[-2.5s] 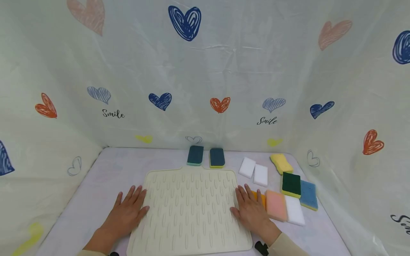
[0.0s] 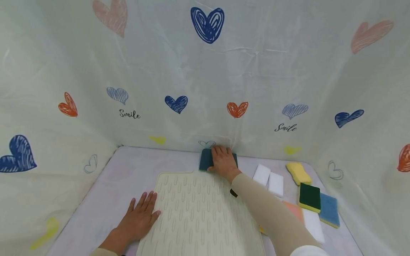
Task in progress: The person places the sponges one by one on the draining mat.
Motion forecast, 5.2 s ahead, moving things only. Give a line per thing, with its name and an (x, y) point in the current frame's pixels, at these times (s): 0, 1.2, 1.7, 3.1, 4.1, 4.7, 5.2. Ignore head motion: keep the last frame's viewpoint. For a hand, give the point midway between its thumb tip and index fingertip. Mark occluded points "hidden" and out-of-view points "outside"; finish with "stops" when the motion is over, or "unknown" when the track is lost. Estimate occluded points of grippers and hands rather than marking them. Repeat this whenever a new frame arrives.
teal sponge with green base: (207, 160) (205, 160) (203, 167) (170, 180) (168, 184) stops
right hand: (208, 159) (206, 160) (204, 169) (169, 180) (167, 184) stops

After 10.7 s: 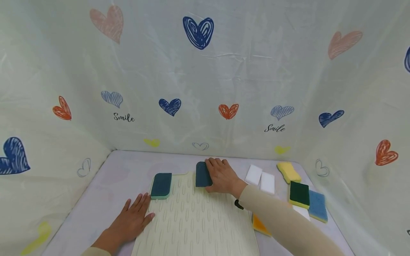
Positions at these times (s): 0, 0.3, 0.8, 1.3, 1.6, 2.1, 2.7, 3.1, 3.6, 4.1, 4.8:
teal sponge with yellow base: (204, 174) (198, 177) (188, 182) (184, 186) stops
right hand: (203, 175) (197, 178) (187, 183) (183, 186) (182, 186) (180, 186) (180, 185) (181, 185) (196, 183) (242, 172) (258, 173)

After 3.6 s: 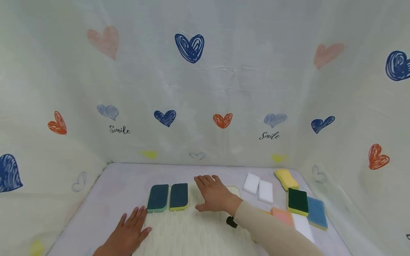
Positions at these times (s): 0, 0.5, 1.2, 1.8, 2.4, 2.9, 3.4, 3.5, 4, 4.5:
small white sponge: hidden hidden (251, 183) (251, 181) (251, 181) (246, 177) (235, 176) (232, 177) (218, 184) (204, 191)
right hand: (193, 194) (239, 181) (256, 182) (254, 183) (253, 183) (247, 178) (236, 178) (234, 179) (219, 186) (203, 192)

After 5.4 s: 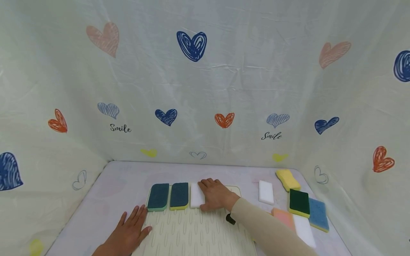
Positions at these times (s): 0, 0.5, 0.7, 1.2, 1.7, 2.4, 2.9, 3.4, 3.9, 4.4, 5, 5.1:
small white sponge: (266, 192) (266, 192) (266, 192) (266, 192) (266, 192) (266, 192) (266, 192) (268, 192) (268, 192) (263, 188) (255, 185) (252, 185)
right hand: (197, 196) (197, 196) (197, 196) (198, 195) (223, 189) (270, 188) (268, 191) (268, 194) (267, 194) (262, 189) (254, 186) (251, 186)

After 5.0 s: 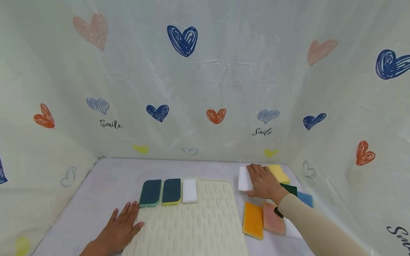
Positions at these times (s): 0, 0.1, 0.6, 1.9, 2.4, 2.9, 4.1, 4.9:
small white sponge: (245, 178) (242, 179) (227, 181) (206, 190) stops
right hand: (245, 181) (242, 181) (226, 183) (205, 192) (204, 191) (204, 191) (261, 168) (283, 172)

